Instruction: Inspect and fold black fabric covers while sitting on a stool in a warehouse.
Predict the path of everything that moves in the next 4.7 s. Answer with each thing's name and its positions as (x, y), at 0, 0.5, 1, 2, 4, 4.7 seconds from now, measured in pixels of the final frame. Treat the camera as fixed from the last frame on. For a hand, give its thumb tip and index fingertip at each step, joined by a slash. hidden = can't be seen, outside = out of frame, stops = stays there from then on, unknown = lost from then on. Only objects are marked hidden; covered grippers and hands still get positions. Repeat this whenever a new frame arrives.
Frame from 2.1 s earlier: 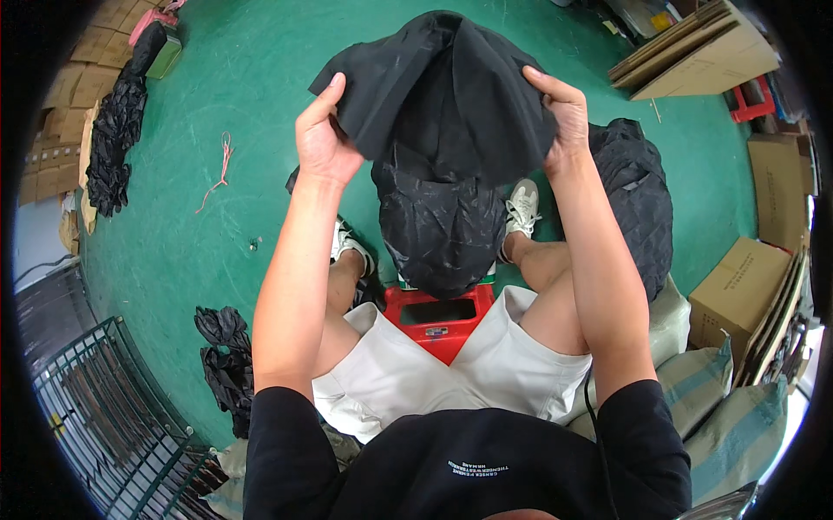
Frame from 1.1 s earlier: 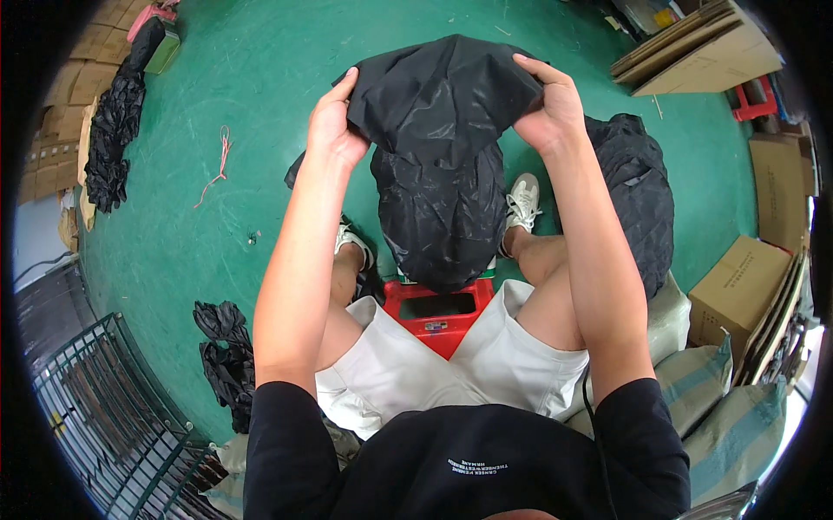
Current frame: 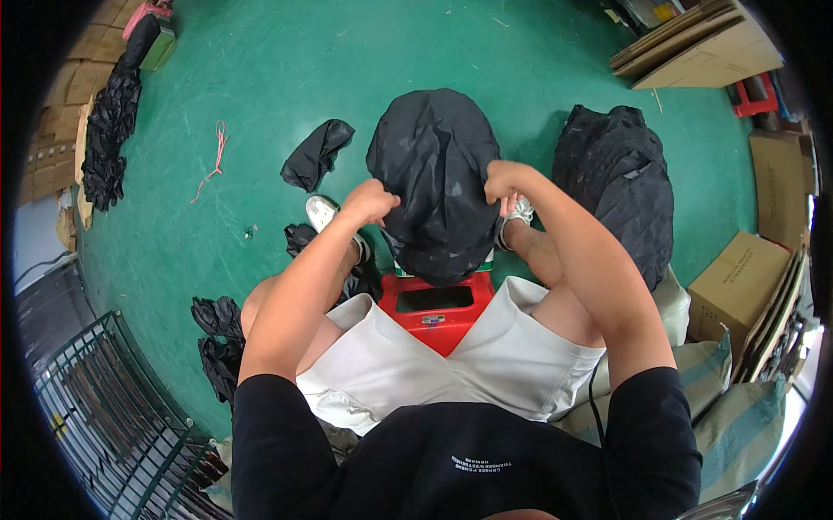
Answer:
black fabric cover: (433, 179) (434, 179) (426, 184) (458, 200) (393, 219) (393, 219)
left hand: (399, 200)/(381, 212) (394, 223)/(385, 235) (390, 228)/(384, 227) (444, 258)/(442, 252) (442, 209)/(437, 198) (334, 183)/(314, 174)
right hand: (493, 201)/(499, 205) (510, 217)/(515, 224) (474, 183)/(480, 173) (450, 173)/(438, 167) (467, 131)/(469, 108) (470, 180)/(465, 147)

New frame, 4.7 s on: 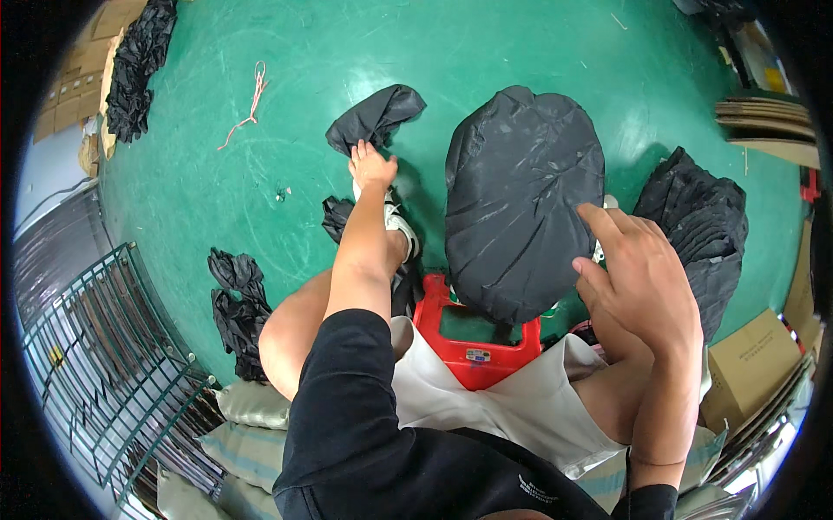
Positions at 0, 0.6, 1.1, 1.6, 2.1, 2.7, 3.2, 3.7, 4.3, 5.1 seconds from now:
black fabric cover: (375, 117) (395, 123) (568, 148) (613, 128) (561, 60) (560, 121) (555, 146) (558, 182) (549, 213) (537, 143)
left hand: (391, 157)/(369, 141) (385, 89)/(374, 83) (543, 54)/(515, 36) (567, 70)/(548, 55) (308, 7)/(324, 6) (508, 25)/(481, 40) (533, 88)/(559, 18) (533, 72)/(521, 70) (534, 134)/(502, 153) (412, 4)/(467, 39)
right hand: (588, 261)/(596, 215) (541, 238)/(546, 191) (570, 177)/(569, 173) (673, 132)/(639, 108) (708, 107)/(684, 104) (622, 124)/(675, 96) (592, 154)/(582, 89) (602, 177)/(620, 112) (658, 191)/(616, 179) (658, 140)/(646, 126)

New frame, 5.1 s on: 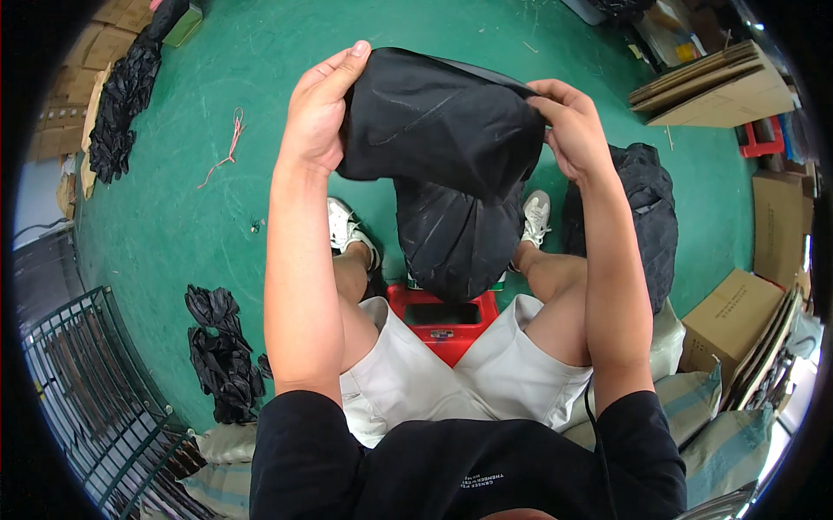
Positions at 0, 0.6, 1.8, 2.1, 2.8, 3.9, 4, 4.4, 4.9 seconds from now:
black fabric cover: (442, 121) (515, 150) (582, 217) (540, 159) (538, 141) (498, 93) (489, 123) (464, 200) (470, 200)
left hand: (364, 44)/(389, 59) (353, 132)/(353, 145) (432, 132)/(456, 127) (267, 104)/(357, 61) (374, 82)/(418, 74) (421, 81)/(386, 64) (422, 121)/(378, 109) (405, 189)/(371, 154) (402, 227)/(387, 185)
right hand: (528, 103)/(520, 97) (571, 83)/(555, 87) (540, 158)/(509, 156) (645, 185)/(580, 102) (584, 83)/(565, 77) (550, 91)/(541, 85) (527, 133)/(525, 133) (498, 222)/(507, 225) (499, 241)/(516, 241)

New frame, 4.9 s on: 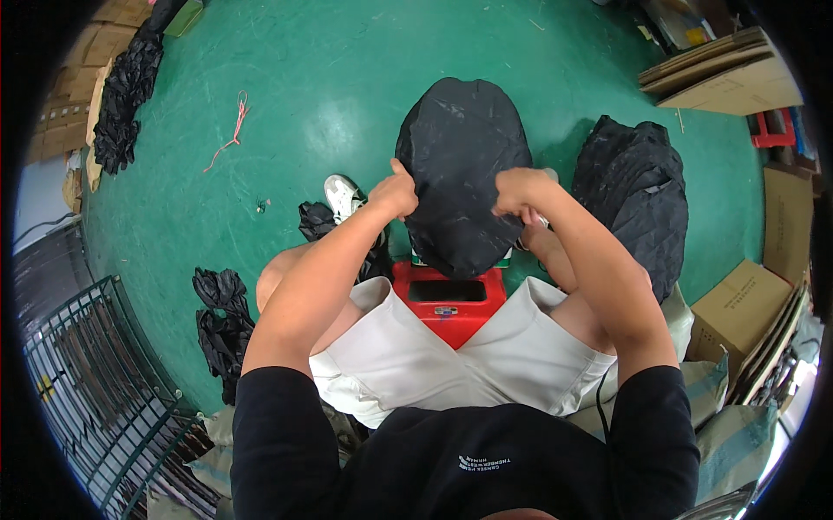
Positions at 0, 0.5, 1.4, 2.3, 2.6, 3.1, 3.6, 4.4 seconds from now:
black fabric cover: (463, 169) (479, 218) stops
black fabric cover: hidden hidden (353, 272) (420, 37) (432, 72) (477, 80) (500, 93) (481, 57)
left hand: (403, 204)/(387, 162) (425, 151)/(405, 118) (362, 275)/(356, 279) (321, 41)/(358, 25) (355, 52)/(398, 39) (503, 161)/(486, 148) (425, 74)/(410, 55) (481, 88)/(459, 43)
right hand: (501, 216)/(519, 217) (452, 221)/(459, 208) (434, 196)/(441, 176) (449, 91)/(455, 52) (472, 58)/(494, 37) (525, 36)/(498, 41) (556, 52)/(531, 37) (475, 71)/(441, 51)

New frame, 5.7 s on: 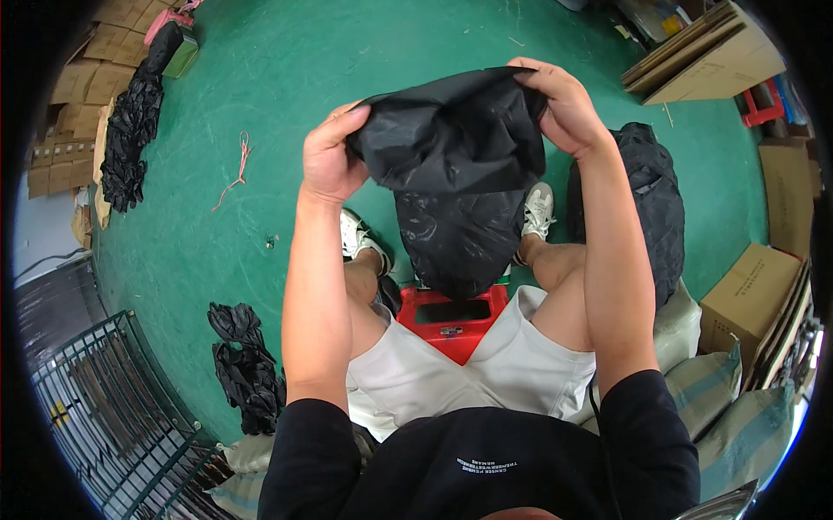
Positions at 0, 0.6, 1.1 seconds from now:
left hand: (351, 104)/(384, 95) (297, 93)/(349, 61) (307, 87)/(358, 68)
right hand: (522, 71)/(504, 70) (639, 68)/(529, 35) (583, 54)/(508, 51)

